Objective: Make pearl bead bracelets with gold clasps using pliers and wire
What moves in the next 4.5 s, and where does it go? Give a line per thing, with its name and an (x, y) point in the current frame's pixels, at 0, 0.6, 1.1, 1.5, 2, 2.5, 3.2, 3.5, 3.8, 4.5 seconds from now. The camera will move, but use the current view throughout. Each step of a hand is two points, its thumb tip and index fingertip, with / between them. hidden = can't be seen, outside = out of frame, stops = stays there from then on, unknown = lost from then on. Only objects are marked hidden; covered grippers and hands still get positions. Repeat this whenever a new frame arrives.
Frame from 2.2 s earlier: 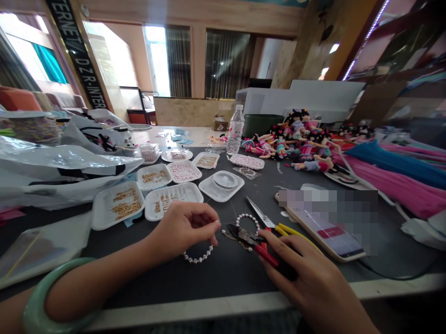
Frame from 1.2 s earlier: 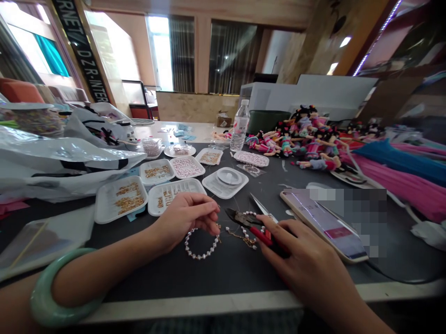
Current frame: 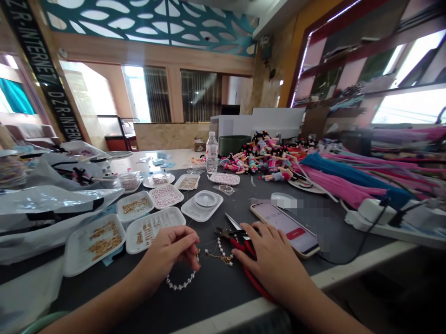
pearl bracelet with gold clasp: (181, 274) (182, 282) (182, 277) (182, 274) (183, 271) (190, 262) (173, 285) (189, 280) (194, 288) (204, 280)
red and black handled cutting pliers: (240, 246) (236, 238) stops
left hand: (202, 234)/(199, 245) (209, 253)/(206, 266) (214, 288)/(208, 297) (215, 302)/(211, 306) (198, 250)/(197, 242) (179, 267)/(201, 257) (182, 267)/(198, 254) (191, 277)/(204, 257) (200, 272)/(207, 255) (205, 267)/(207, 252)
right hand: (237, 247)/(242, 225) (211, 256)/(203, 262) (217, 289)/(213, 296) (221, 292)/(216, 312) (224, 279)/(219, 286) (222, 281)/(216, 290) (220, 284)/(211, 297) (216, 292)/(214, 299) (217, 273)/(219, 281) (225, 268)/(226, 272)

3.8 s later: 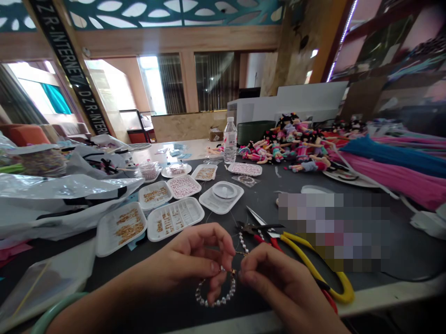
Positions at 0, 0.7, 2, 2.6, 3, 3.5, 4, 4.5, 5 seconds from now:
pearl bracelet with gold clasp: (216, 289) (228, 283) hidden (213, 272) (206, 287) (207, 279) (209, 279) (206, 286) (205, 289)
left hand: (224, 273)/(231, 255) (229, 268)/(231, 251) (220, 280)/(232, 286) (243, 295)/(246, 267) (238, 275)/(233, 265) (233, 255)/(233, 247) (232, 253)/(232, 244) (235, 260)/(231, 255) (236, 263)/(230, 258)
right hand: (242, 273)/(244, 282) (252, 272)/(254, 276) (232, 286)/(240, 291) (230, 278)/(235, 285) (244, 258)/(246, 264) (238, 269)/(241, 276) (237, 260)/(240, 261) (230, 272)/(238, 273) (233, 270)/(236, 272)

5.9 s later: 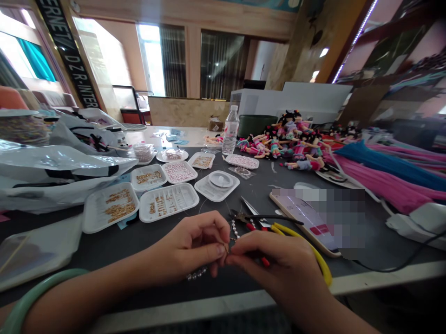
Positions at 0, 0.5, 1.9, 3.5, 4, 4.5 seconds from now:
pearl bracelet with gold clasp: (200, 269) (201, 271) (204, 260) (197, 269) (192, 267) (196, 264)
left hand: (231, 250)/(226, 248) (231, 250)/(227, 250) (227, 244)/(233, 246) (229, 248)/(223, 236) (226, 260)/(226, 236) (230, 252)/(232, 237)
right hand: (229, 255)/(231, 261) (229, 258)/(233, 264) (248, 246)/(231, 254) (235, 259)/(214, 259) unknown

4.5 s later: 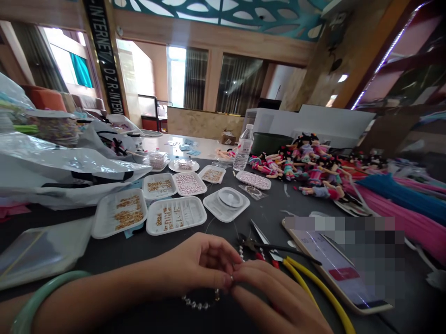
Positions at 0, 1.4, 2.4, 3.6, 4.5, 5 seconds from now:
pearl bracelet with gold clasp: (201, 296) (200, 285) (202, 288) (210, 287) (211, 288) (210, 293)
left hand: (239, 288)/(241, 268) (235, 267)/(229, 260) (237, 273)/(232, 267) (241, 290)/(234, 280) (242, 289)/(235, 278) (242, 293)/(235, 275)
right hand: (254, 295)/(234, 299) (241, 272)/(232, 273) (242, 276)/(235, 283) (245, 275)/(239, 282) (246, 271)/(239, 277) (246, 270)/(239, 274)

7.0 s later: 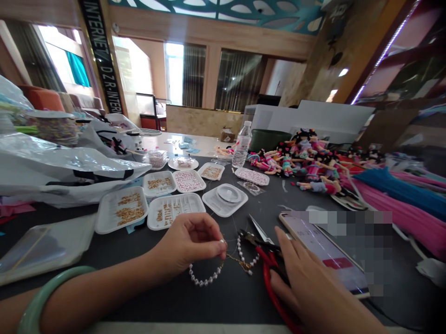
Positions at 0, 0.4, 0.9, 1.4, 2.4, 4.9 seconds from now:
red and black handled cutting pliers: (270, 254) (279, 244) (274, 256) (268, 269) (262, 265) (257, 258)
left hand: (227, 248)/(217, 242) (228, 249)/(218, 241) (228, 252)/(218, 245) (229, 261)/(219, 250) (228, 256)/(217, 250) (228, 250)/(213, 246)
right hand: (273, 262)/(267, 233) (285, 254)/(274, 223) unknown

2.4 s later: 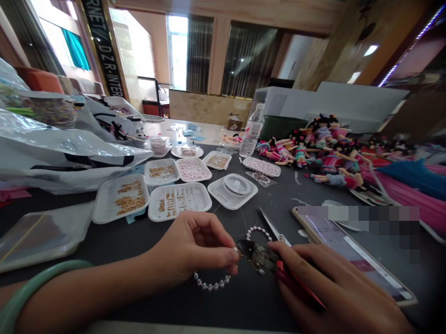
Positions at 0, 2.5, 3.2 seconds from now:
left hand: (242, 260)/(228, 250) (240, 251)/(222, 245) (240, 250)/(224, 246)
right hand: (283, 273)/(268, 246) (303, 270)/(268, 242) (300, 274)/(269, 244)

